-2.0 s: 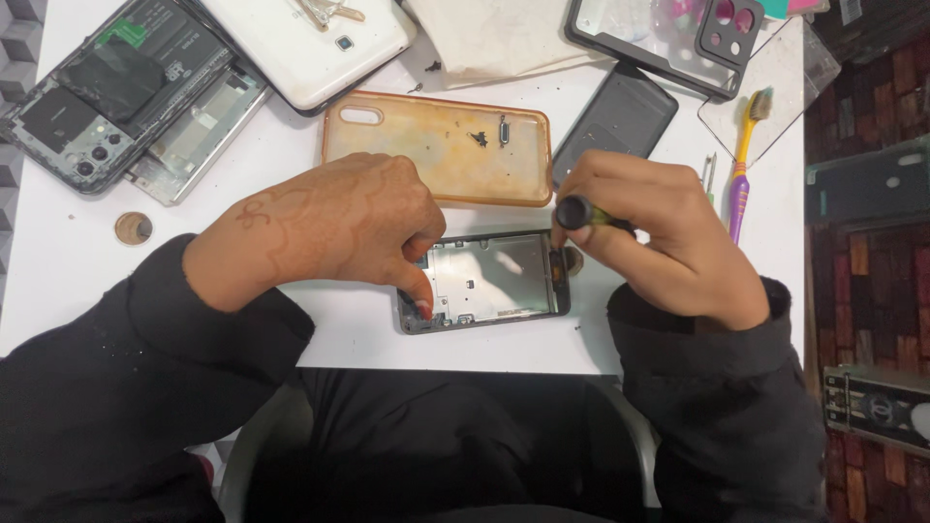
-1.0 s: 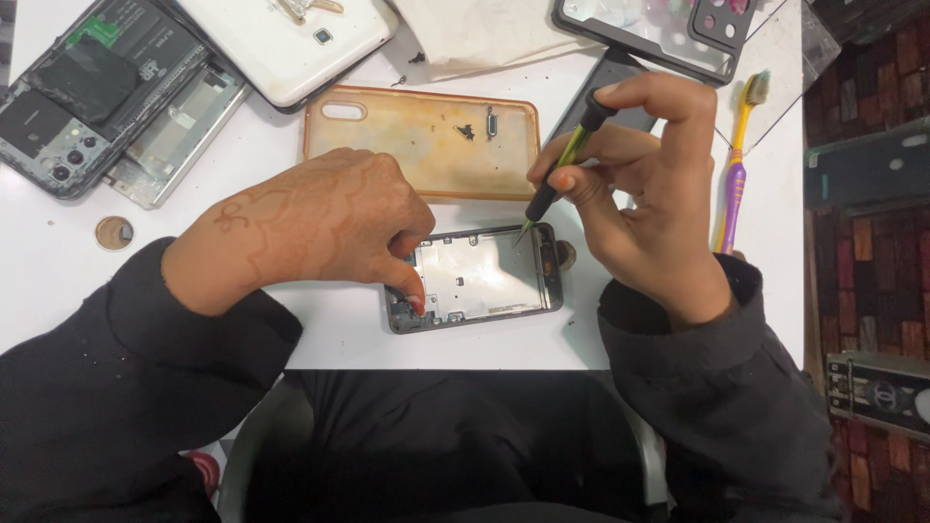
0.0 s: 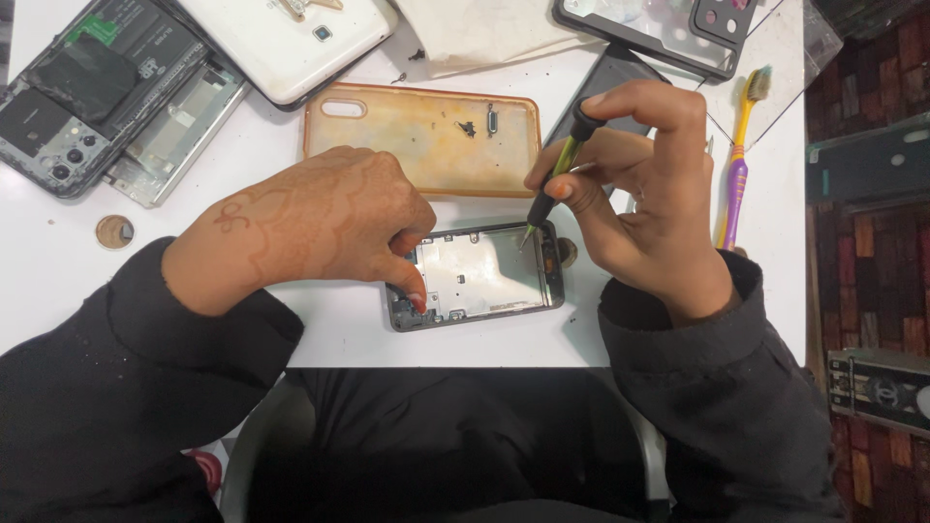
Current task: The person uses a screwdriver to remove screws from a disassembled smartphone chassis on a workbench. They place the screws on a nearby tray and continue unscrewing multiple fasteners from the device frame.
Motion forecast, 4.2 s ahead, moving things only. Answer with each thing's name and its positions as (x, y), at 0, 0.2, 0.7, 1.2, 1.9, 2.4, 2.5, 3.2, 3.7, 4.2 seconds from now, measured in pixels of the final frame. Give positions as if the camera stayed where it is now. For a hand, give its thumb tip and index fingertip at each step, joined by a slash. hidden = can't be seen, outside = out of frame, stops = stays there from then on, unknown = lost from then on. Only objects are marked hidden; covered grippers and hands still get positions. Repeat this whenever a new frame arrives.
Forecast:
black and green screwdriver: (562, 164) (564, 164) (565, 164) (566, 166) (574, 163) (559, 167) (545, 175) (542, 232) (490, 305) (497, 301)
smartphone chassis with silver inner plate: (475, 276) (475, 276) (476, 276) (476, 276) (477, 275) (476, 276) (476, 276) (479, 276) (450, 271) (452, 270)
left hand: (425, 305)/(384, 259) (425, 304)/(383, 259) (427, 304)/(381, 259) (428, 304)/(381, 257) (427, 302)/(381, 256) (426, 306)/(385, 256) (426, 305)/(385, 257) (424, 306)/(390, 255) (430, 302)/(397, 257) (436, 302)/(407, 252)
right hand: (551, 165)/(604, 101) (555, 168)/(608, 99) (554, 167)/(608, 105) (557, 167)/(611, 101) (569, 159)/(624, 101) (570, 169)/(538, 110) (558, 182)/(535, 143) (545, 248)/(533, 223) (513, 306)/(466, 298) (522, 303)/(471, 299)

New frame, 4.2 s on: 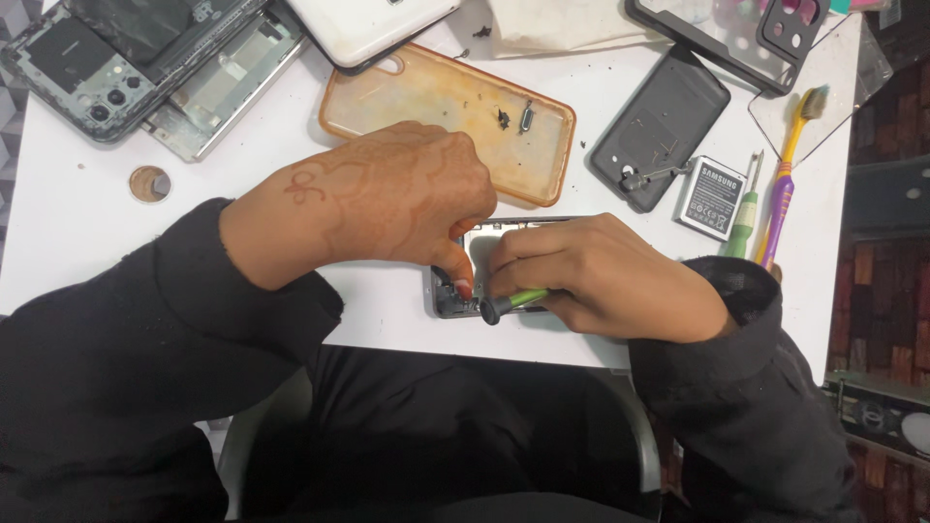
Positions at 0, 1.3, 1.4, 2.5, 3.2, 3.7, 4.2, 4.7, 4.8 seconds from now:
black and green screwdriver: (526, 298) (573, 237) (577, 259) (613, 216) (629, 200) (620, 203) (643, 203) (644, 204) (693, 204)
smartphone chassis with silver inner plate: (482, 261) (508, 274) (514, 272) (510, 254) (518, 241) (524, 221) (537, 201) (539, 203) (554, 191)
left hand: (463, 293)/(437, 239) (466, 314)/(445, 235) (467, 320)/(458, 235) (476, 183)/(470, 126) (436, 61)/(435, 65) (439, 82)/(435, 75) (446, 78)/(438, 76) (457, 97)/(450, 90) (457, 122)/(456, 113)
right hand: (551, 301)/(500, 294) (514, 301)/(535, 248) (532, 343)/(530, 251) (551, 295)/(598, 183) (559, 244)/(590, 207) (584, 239)/(598, 201) (589, 218)/(604, 195) (591, 218)/(603, 194) (605, 206)/(627, 192)

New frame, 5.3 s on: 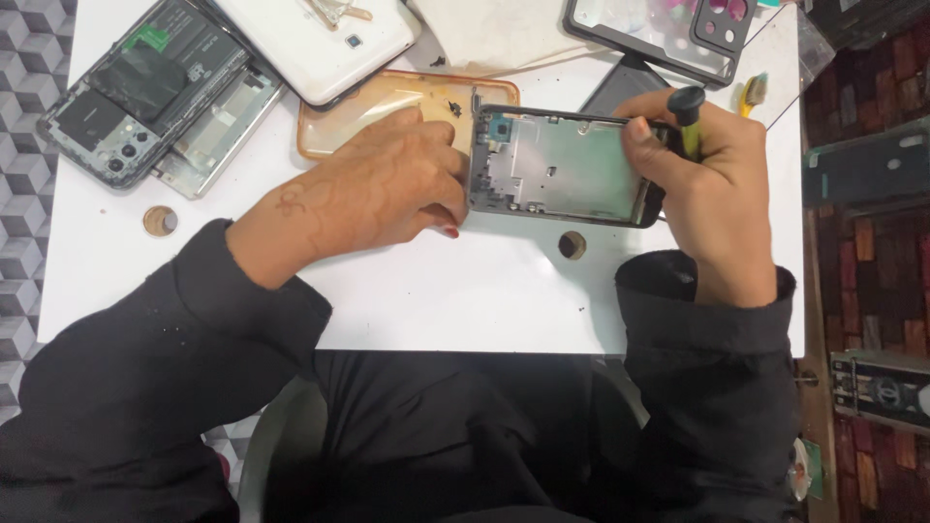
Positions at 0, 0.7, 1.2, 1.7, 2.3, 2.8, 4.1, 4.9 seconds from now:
black and green screwdriver: (690, 138) (583, 206) (597, 263) (561, 218) (549, 231) (565, 220) (680, 162) (605, 211)
smartphone chassis with silver inner plate: (564, 166) (508, 278) (508, 278) (511, 282) (516, 281) (525, 277) stops
left hand: (455, 239)/(456, 227) (496, 194)/(486, 182) (510, 219)/(507, 209) (457, 278)/(415, 238) (475, 296)/(450, 241) (493, 259)/(489, 240) (487, 257)/(485, 233) (485, 264)/(474, 243)
right hand: (635, 127)/(623, 125) (537, 229)/(548, 206) (527, 223)/(517, 209) (519, 231)/(506, 216) (517, 240)/(500, 231) (516, 228)/(509, 220) (753, 123)/(674, 156) (588, 182)/(585, 206)

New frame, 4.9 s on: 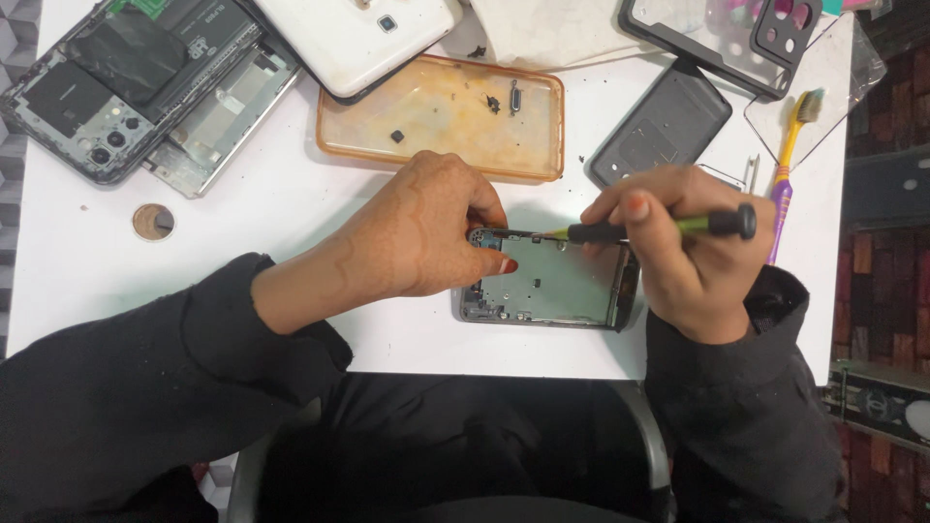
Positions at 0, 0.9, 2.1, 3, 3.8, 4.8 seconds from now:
black and green screwdriver: (647, 228) (630, 273) (633, 285) (636, 287) (635, 290) (628, 291)
right hand: (635, 198)/(622, 219) (594, 260)/(609, 255) (593, 271)/(610, 269) (594, 271)/(611, 269) (594, 279)/(612, 270) (588, 279)/(608, 272)

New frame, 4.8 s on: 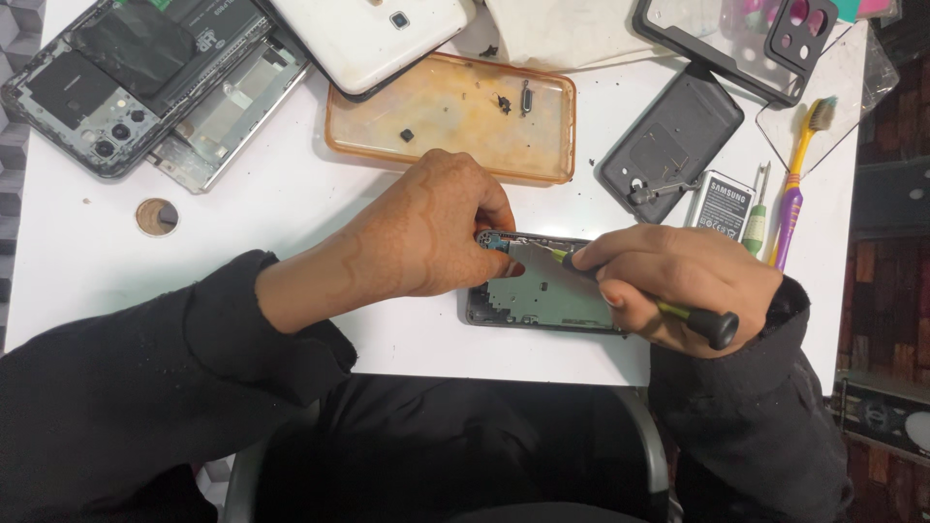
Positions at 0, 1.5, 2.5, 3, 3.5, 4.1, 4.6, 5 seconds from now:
black and green screwdriver: (639, 295) (698, 265) (686, 233) (584, 218) (768, 155) (716, 136) (563, 213) (695, 175)
smartphone chassis with silver inner plate: (551, 285) (571, 255) (558, 265) (556, 274) (661, 156) (631, 159) (541, 266) (555, 262)
left hand: (512, 272)/(500, 249) (528, 258)/(519, 231) (513, 269)/(504, 236) (524, 248)/(511, 230) (500, 279)/(499, 254) (484, 291)/(485, 294) (533, 226)/(524, 218) (543, 211)/(534, 199)
right hand: (598, 282)/(618, 275) (694, 301)/(691, 233) (620, 235)/(654, 180) (532, 349)/(548, 238) (626, 229)/(728, 147) (588, 207)/(672, 118) (523, 327)/(532, 223) (557, 250)/(629, 207)

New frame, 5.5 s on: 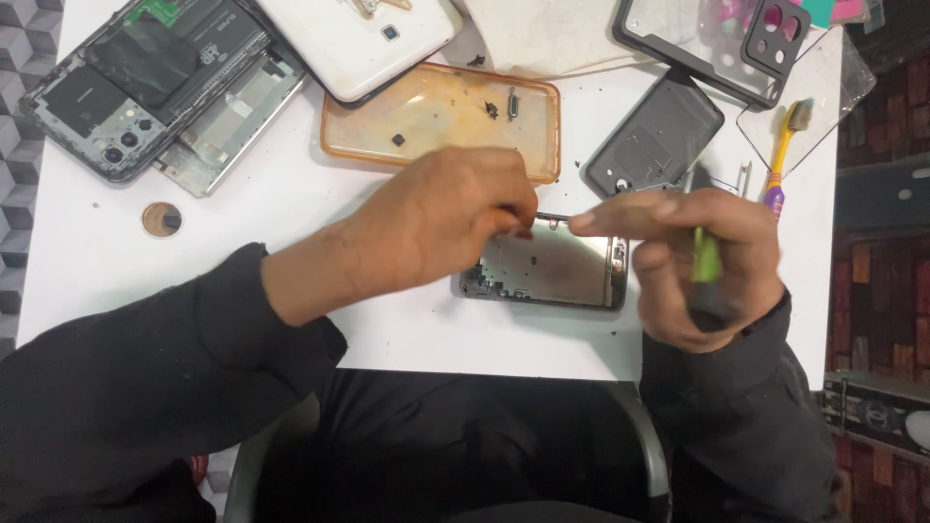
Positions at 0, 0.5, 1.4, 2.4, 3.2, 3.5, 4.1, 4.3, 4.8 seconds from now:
black and green screwdriver: (700, 247) (773, 203) (631, 160) (604, 162) (589, 182) (587, 183) (578, 190) (576, 190) (570, 202)
smartphone chassis with silver inner plate: (542, 261) (542, 261) (538, 258) (528, 266) (528, 269) stops
left hand: (520, 226)/(520, 227) (514, 240)/(517, 240) (498, 244)/(489, 213) (483, 314)/(438, 265) stops
right hand: (629, 260)/(642, 202) (808, 229)/(725, 175) (602, 184)/(750, 86) (563, 208)/(689, 75) (544, 229)/(647, 127) (541, 235)/(650, 127) (543, 240)/(638, 128) (536, 238)/(635, 118) (535, 250)/(629, 134)

